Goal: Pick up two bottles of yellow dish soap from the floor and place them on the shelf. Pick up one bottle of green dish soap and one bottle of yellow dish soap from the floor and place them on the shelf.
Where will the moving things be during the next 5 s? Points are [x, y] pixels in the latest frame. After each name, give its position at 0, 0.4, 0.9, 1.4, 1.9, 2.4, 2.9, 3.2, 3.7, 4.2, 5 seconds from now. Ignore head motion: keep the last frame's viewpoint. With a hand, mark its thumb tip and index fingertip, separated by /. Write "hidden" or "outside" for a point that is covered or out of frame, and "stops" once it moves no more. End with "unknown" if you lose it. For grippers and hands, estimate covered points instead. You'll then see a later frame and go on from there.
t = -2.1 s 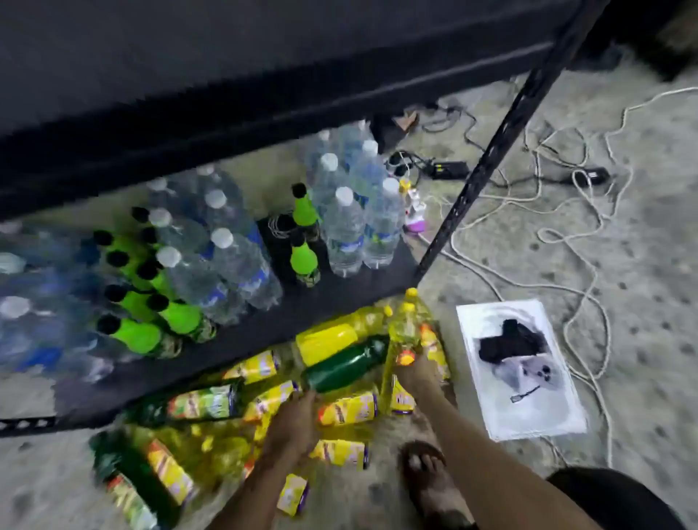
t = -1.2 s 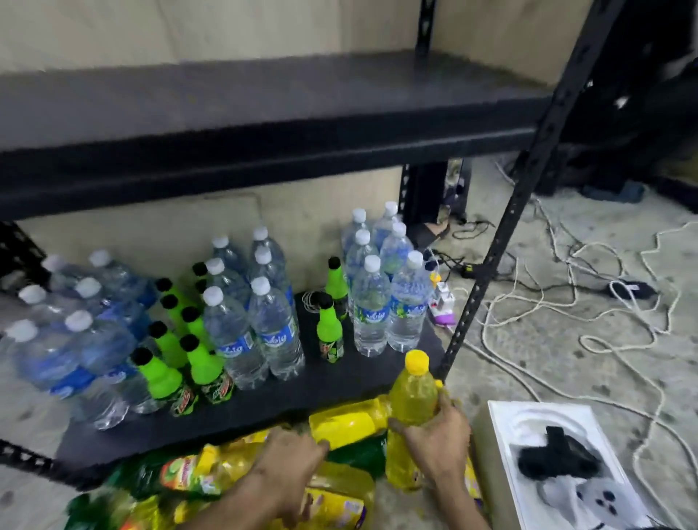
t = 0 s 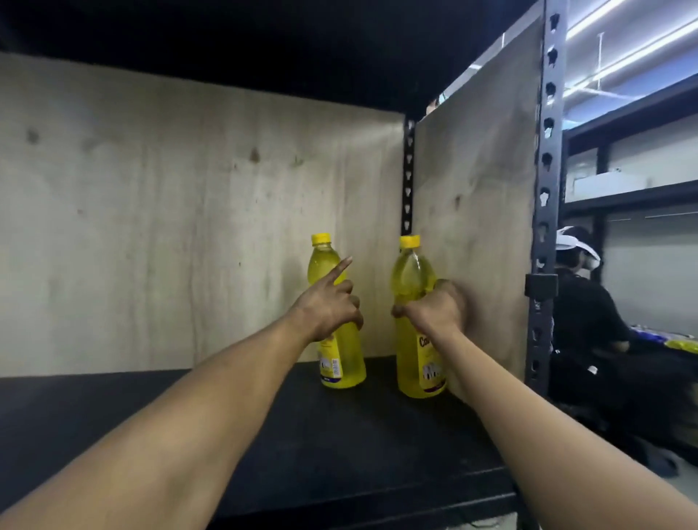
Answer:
yellow dish soap bottle: [334, 317] [345, 315] stops
yellow dish soap bottle: hidden hidden hidden hidden hidden hidden [193, 526] [302, 312] [318, 325] [315, 316] [315, 316]
yellow dish soap bottle: hidden hidden hidden hidden hidden outside [438, 448] [394, 308] [379, 330] stops
left hand: [328, 320]/[357, 322] [336, 321]/[366, 323] [298, 478]/[328, 414] unknown
right hand: [388, 305]/[420, 301] [386, 306]/[417, 305] [402, 437]/[424, 398] unknown

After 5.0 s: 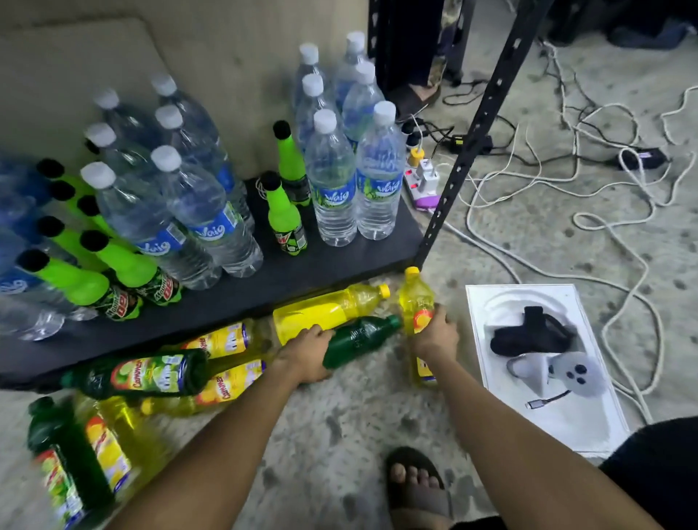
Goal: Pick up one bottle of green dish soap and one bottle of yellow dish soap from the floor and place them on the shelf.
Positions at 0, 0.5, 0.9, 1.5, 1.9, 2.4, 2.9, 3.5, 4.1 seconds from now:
green dish soap bottle: [347, 343] [342, 351] [325, 353] hidden hidden hidden outside stops
yellow dish soap bottle: [118, 443] [118, 443] [118, 443] [118, 443] [118, 443] [118, 443] [118, 443] [118, 443] [114, 422]
left hand: [333, 371]/[331, 330] [339, 372]/[328, 336] [347, 388]/[313, 330] unknown
right hand: [405, 335]/[436, 312] [396, 344]/[430, 337] [414, 347]/[430, 326] unknown

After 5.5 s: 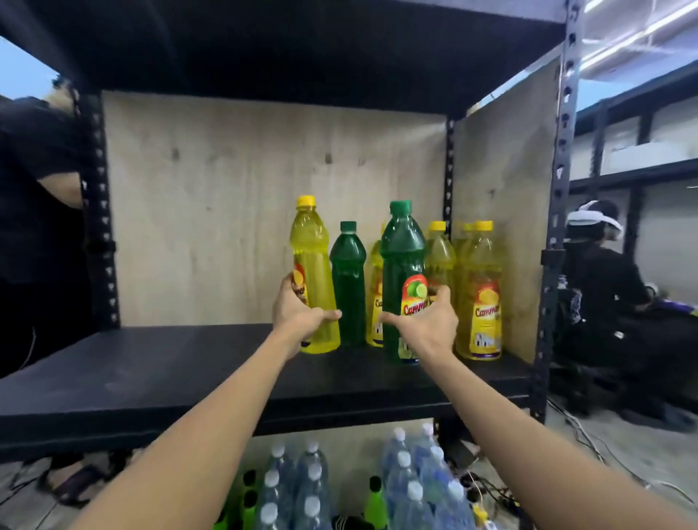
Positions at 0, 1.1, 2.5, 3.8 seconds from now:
green dish soap bottle: hidden hidden outside [342, 288]
yellow dish soap bottle: outside outside outside [459, 298]
left hand: [346, 310]/[301, 275] outside outside [379, 306]/[330, 279]
right hand: [376, 310]/[427, 290] outside outside [433, 311]/[476, 312]

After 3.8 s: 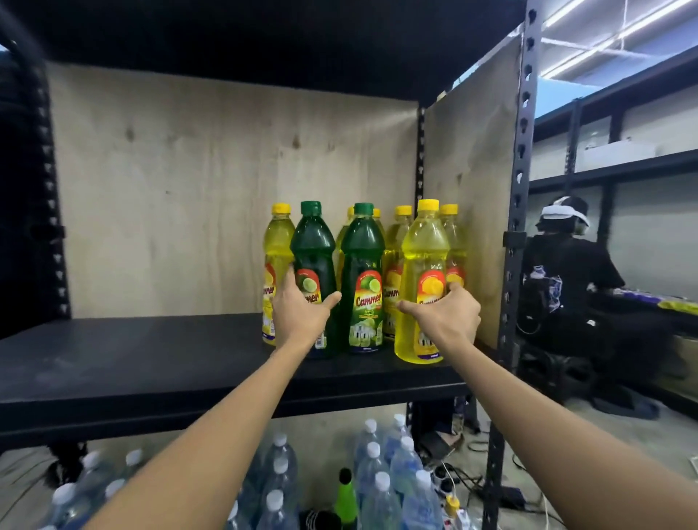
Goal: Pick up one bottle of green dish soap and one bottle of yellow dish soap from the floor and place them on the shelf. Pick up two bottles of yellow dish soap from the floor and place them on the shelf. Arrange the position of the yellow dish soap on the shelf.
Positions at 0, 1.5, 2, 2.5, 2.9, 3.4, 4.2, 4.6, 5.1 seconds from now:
green dish soap bottle: [313, 279] hidden [232, 257] stops
yellow dish soap bottle: hidden hidden outside outside [142, 240] [198, 272] [10, 239] stops
yellow dish soap bottle: hidden hidden outside [356, 509] [284, 262] [271, 287] [220, 284] [148, 284] [55, 242]

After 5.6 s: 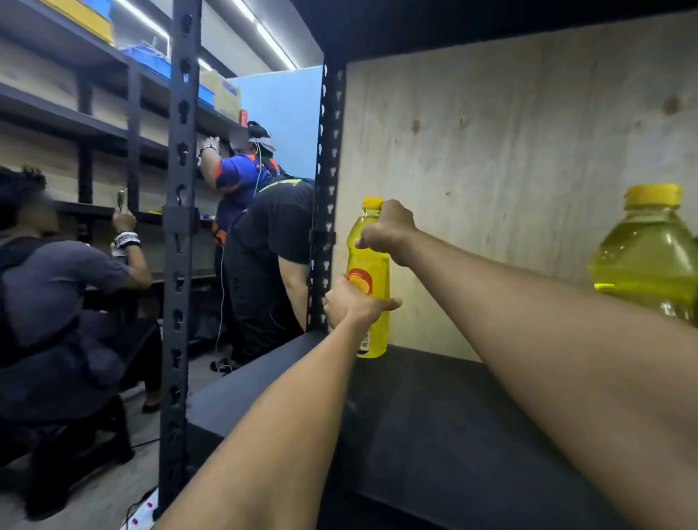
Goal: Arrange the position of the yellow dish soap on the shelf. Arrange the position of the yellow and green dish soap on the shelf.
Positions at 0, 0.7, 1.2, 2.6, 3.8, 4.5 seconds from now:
yellow dish soap bottle: outside outside outside hidden outside [426, 300]
yellow dish soap bottle: [369, 280] [405, 257] stops
left hand: [404, 293]/[354, 282] [447, 335]/[421, 284] outside/[582, 361] [380, 366]/[303, 301] unknown
right hand: [355, 242]/[377, 221] [483, 209]/[477, 168] [609, 275]/[664, 202] [328, 250]/[372, 236] unknown

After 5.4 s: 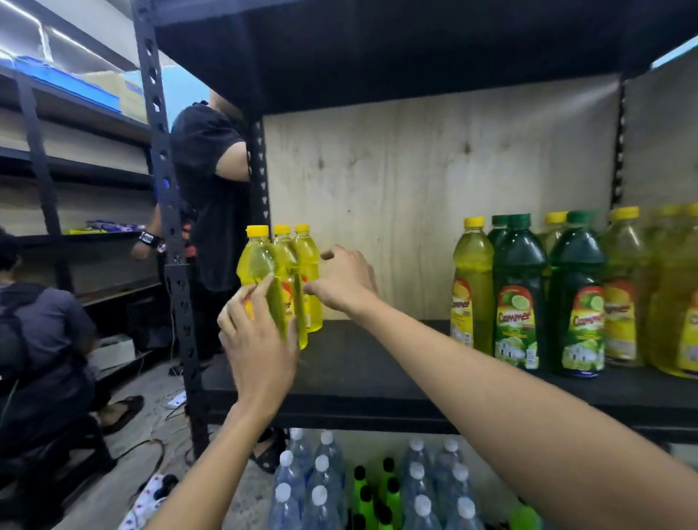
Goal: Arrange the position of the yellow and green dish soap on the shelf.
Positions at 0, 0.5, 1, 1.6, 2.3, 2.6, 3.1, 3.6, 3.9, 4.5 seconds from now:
yellow dish soap bottle: [682, 295] [682, 295] [682, 295] [682, 295] [682, 295] [682, 295] outside [624, 300] [437, 298] [362, 288]
yellow dish soap bottle: [472, 286] [472, 293] [410, 284] [366, 279] [382, 281] stops
left hand: [295, 317]/[267, 280] [492, 341]/[451, 308] [436, 320]/[399, 300] [385, 309]/[347, 293] [466, 308]/[480, 289] [651, 341]/[666, 326] outside/[655, 320] [678, 371]/[579, 315] [466, 350]/[412, 309] [381, 325]/[354, 304]
right hand: [303, 286]/[324, 258] [449, 248]/[462, 214] [401, 255]/[414, 230] [360, 258]/[365, 231] [541, 235]/[525, 225] [670, 226]/[696, 192] [673, 264]/outside [597, 260]/[627, 234] [412, 253]/[442, 235] [341, 251]/[362, 242]

